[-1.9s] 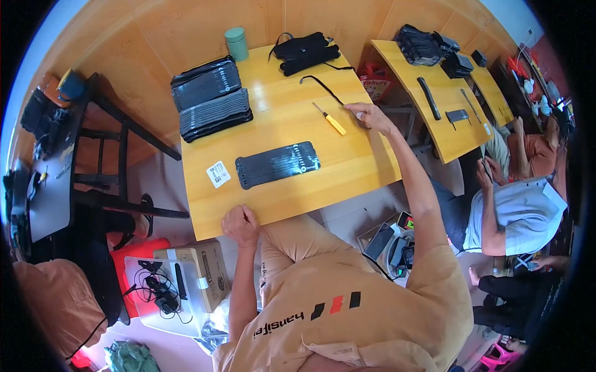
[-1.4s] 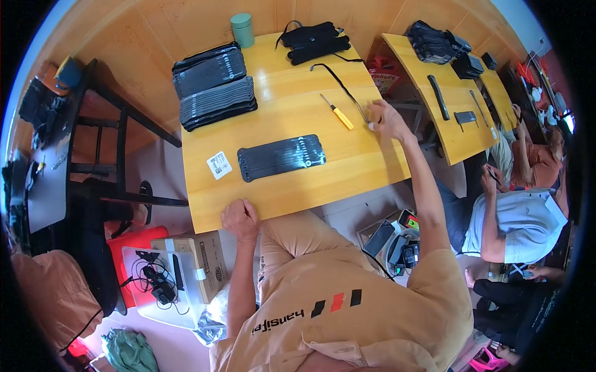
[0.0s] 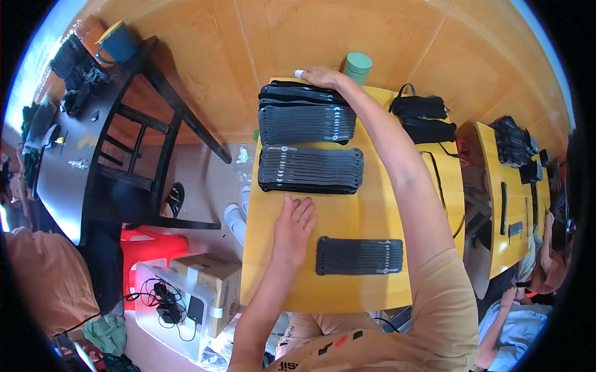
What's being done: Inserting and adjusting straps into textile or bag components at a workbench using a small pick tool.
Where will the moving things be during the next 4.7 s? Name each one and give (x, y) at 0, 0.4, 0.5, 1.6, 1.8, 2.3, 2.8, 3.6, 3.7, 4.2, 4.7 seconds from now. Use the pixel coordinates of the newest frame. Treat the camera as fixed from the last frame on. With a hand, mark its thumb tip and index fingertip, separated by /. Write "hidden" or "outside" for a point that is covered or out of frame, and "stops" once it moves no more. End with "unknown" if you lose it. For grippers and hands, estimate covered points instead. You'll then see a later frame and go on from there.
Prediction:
thick stack of black fabric panels: (306, 113) (305, 116) (310, 115) (305, 119) (305, 118) (299, 118) (302, 118) (312, 77) (309, 99) (312, 130) (309, 143)
left hand: (283, 197)/(302, 201) (296, 187)/(308, 187) (299, 186)/(309, 186) (299, 185)/(306, 187) (297, 186)/(303, 187) (324, 182)/(312, 156) (333, 190)/(317, 157) (334, 190)/(318, 158) (333, 189)/(316, 157) (331, 193)/(312, 160) (329, 194)/(311, 167)
right hand: (293, 73)/(299, 73) (289, 79)/(300, 89) (291, 80)/(299, 88) (311, 137)/(289, 89) (315, 139)/(287, 88) (313, 135)/(295, 93) (313, 136)/(296, 98) (329, 87)/(306, 51) (329, 109)/(303, 73) (328, 142)/(300, 116) (313, 155)/(293, 135)

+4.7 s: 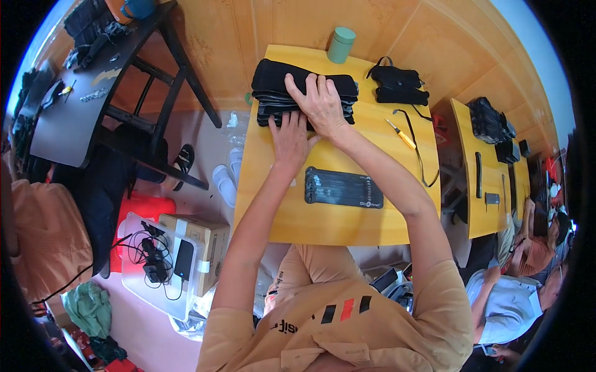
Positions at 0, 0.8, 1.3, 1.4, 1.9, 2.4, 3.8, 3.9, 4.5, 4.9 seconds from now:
thick stack of black fabric panels: (304, 86) (311, 91) (316, 93) (318, 92) (314, 90) stops
single ribbed black fabric panel: (344, 188) (344, 188) (344, 188) (344, 188) (344, 188) (342, 190) (342, 190) (347, 190) (493, 203) (410, 99)
left hand: (317, 137)/(303, 112) (279, 111)/(289, 70) (286, 105)/(282, 63) (289, 102)/(278, 60) (286, 105)/(273, 67) (287, 102)/(273, 65) (286, 100)/(273, 64) (288, 100)/(275, 64) (283, 99)/(271, 63) (289, 103)/(274, 65)
right hand: (306, 95)/(292, 76) (320, 108)/(325, 80) (370, 86)/(347, 92) (368, 84)/(345, 91) (362, 95)/(346, 95) (363, 202)/(362, 174) (310, 175)/(320, 173) (314, 180)/(320, 176) (520, 176)/(505, 177) (398, 54)/(392, 63)

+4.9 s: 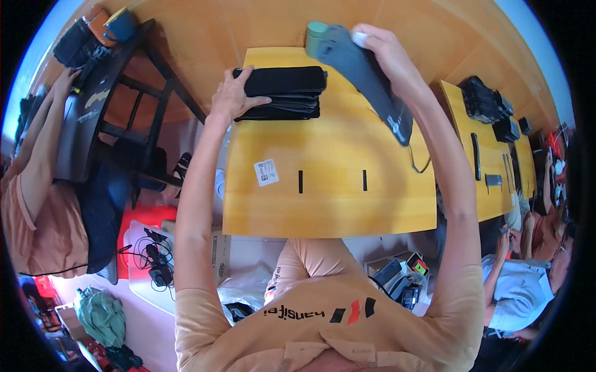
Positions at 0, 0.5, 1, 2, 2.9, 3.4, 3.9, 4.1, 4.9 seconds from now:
thick stack of black fabric panels: (281, 83) (281, 83) (281, 83) (269, 94) (268, 90) (275, 104) (274, 90) (273, 93) (337, 202)
stack of black fabric panels: (279, 111) (279, 111) (279, 111) (273, 112) (274, 105) (275, 118) (276, 118) (271, 121) (372, 194)
single ribbed black fabric panel: (368, 79) (267, 68) (268, 70) (269, 77) (273, 75) (279, 97) (278, 99) (278, 106) (320, 206)
left hand: (264, 102)/(247, 68) (267, 99)/(242, 67) (264, 98)/(239, 66) (263, 122)/(268, 120) (250, 113)/(267, 110) (252, 100)/(271, 94) (248, 103)/(263, 93) (245, 107)/(260, 96) (301, 180)/(327, 178)
right hand: (354, 36)/(351, 47) (239, 43)/(242, 47) (247, 50)/(248, 52) (250, 62)/(256, 62) (249, 65)/(253, 69) (252, 80)/(255, 79) (261, 59)/(268, 83) (270, 78)/(273, 90) (370, 199)/(387, 178)

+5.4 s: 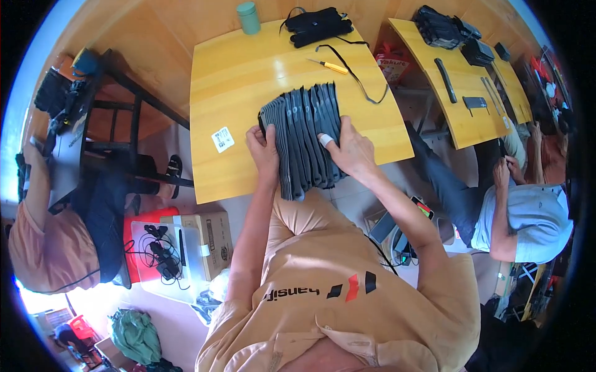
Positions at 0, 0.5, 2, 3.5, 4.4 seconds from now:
thick stack of black fabric panels: (292, 143) (294, 144) (284, 153) (281, 111) (279, 123)
stack of black fabric panels: (324, 133) (336, 136) (324, 145) (330, 102) (331, 111)
single ribbed black fabric panel: (274, 139) (270, 148) (264, 159) hidden hidden
left hand: (267, 128)/(265, 127) (252, 132)/(258, 128) (252, 138)/(262, 127) (301, 147)/(251, 111) (305, 160)/(258, 133)
right hand: (324, 136)/(344, 126) (357, 110)/(343, 116) (342, 119)/(322, 122) (309, 140)/(334, 95) (305, 160)/(315, 125)

